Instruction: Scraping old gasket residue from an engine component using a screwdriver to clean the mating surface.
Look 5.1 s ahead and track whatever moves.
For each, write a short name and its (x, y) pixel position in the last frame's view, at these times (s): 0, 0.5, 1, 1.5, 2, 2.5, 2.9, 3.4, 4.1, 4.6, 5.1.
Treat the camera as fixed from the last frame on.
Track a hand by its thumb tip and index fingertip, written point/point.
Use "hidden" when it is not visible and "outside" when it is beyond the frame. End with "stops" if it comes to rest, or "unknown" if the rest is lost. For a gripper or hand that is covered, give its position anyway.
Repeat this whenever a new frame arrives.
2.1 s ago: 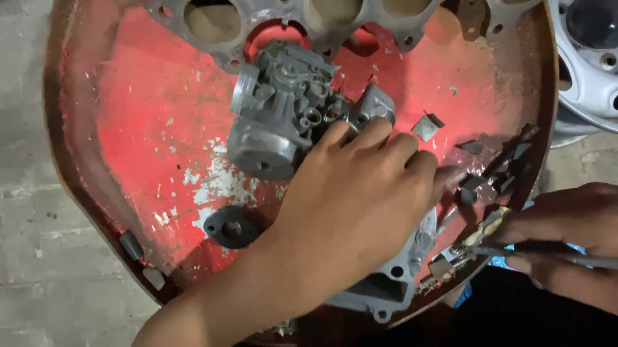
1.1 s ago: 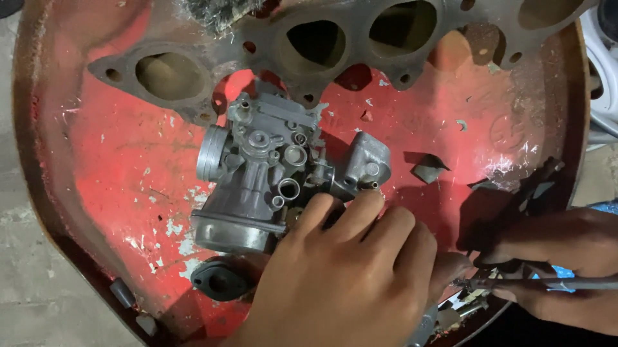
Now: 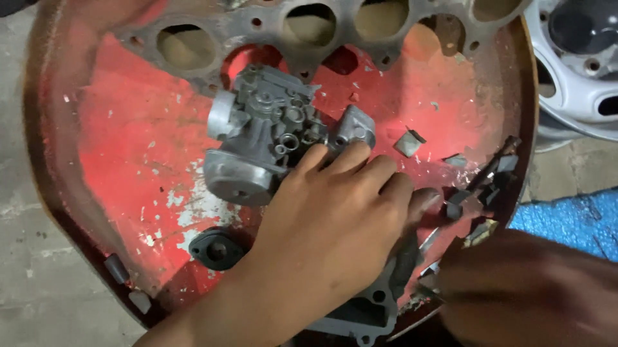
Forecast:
thin metal screwdriver: hidden (438, 284) (416, 308) (444, 273) (431, 289) (417, 305) (413, 305) (442, 249) hidden hidden (418, 297)
left hand: (411, 196)/(384, 207) (386, 201)/(385, 209) (439, 203)/(393, 209) (392, 201)/(385, 216) (422, 200)/(392, 206) (431, 195)/(387, 208) (436, 196)/(392, 201) (379, 201)/(385, 210) (394, 202)/(385, 210) (412, 195)/(382, 216) (393, 197)/(384, 210)

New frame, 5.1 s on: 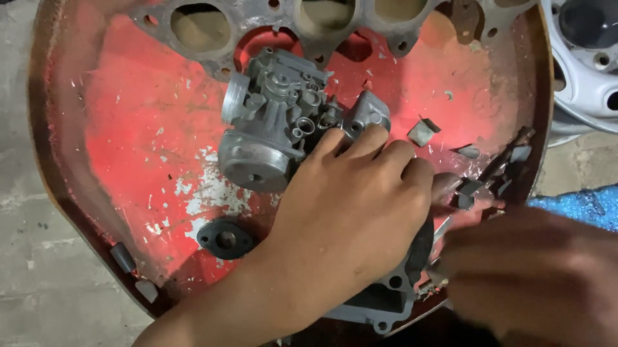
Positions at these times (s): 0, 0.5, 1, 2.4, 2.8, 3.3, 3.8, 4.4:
thin metal screwdriver: (435, 277) (463, 222) (513, 253) (517, 244) (493, 219) (458, 292) (476, 214) (476, 295)
left hand: (405, 181)/(395, 194) (395, 187)/(399, 190) (388, 190)/(392, 202) (387, 185)/(389, 204) (390, 192)/(397, 195) (449, 182)/(403, 192) (397, 189)/(401, 189) (451, 178)/(403, 193)
right hand: (483, 298)/(521, 296) (505, 258)/(508, 285) (512, 240)/(486, 274) (489, 237)/(513, 284) (507, 280)/(476, 289) (465, 207)/(456, 213) (489, 282)/(466, 257) (487, 253)/(483, 265)

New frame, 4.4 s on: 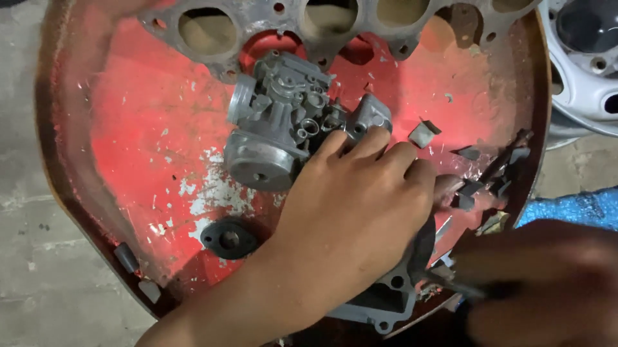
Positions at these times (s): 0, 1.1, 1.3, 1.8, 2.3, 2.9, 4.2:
thin metal screwdriver: (473, 291) (475, 231) (462, 250) (460, 272) (478, 224) (474, 223) (458, 264)
left hand: (449, 176)/(402, 191) (424, 175)/(400, 186) (427, 177)/(399, 191) (402, 182)/(394, 198) (408, 182)/(399, 194) (411, 182)/(398, 190) (406, 189)/(402, 188)
right hand: (484, 250)/(480, 262) (482, 120)/(486, 150) (491, 186)/(478, 219) (492, 218)/(461, 225) (493, 251)/(477, 272) (495, 255)/(488, 273) (525, 285)/(468, 272)

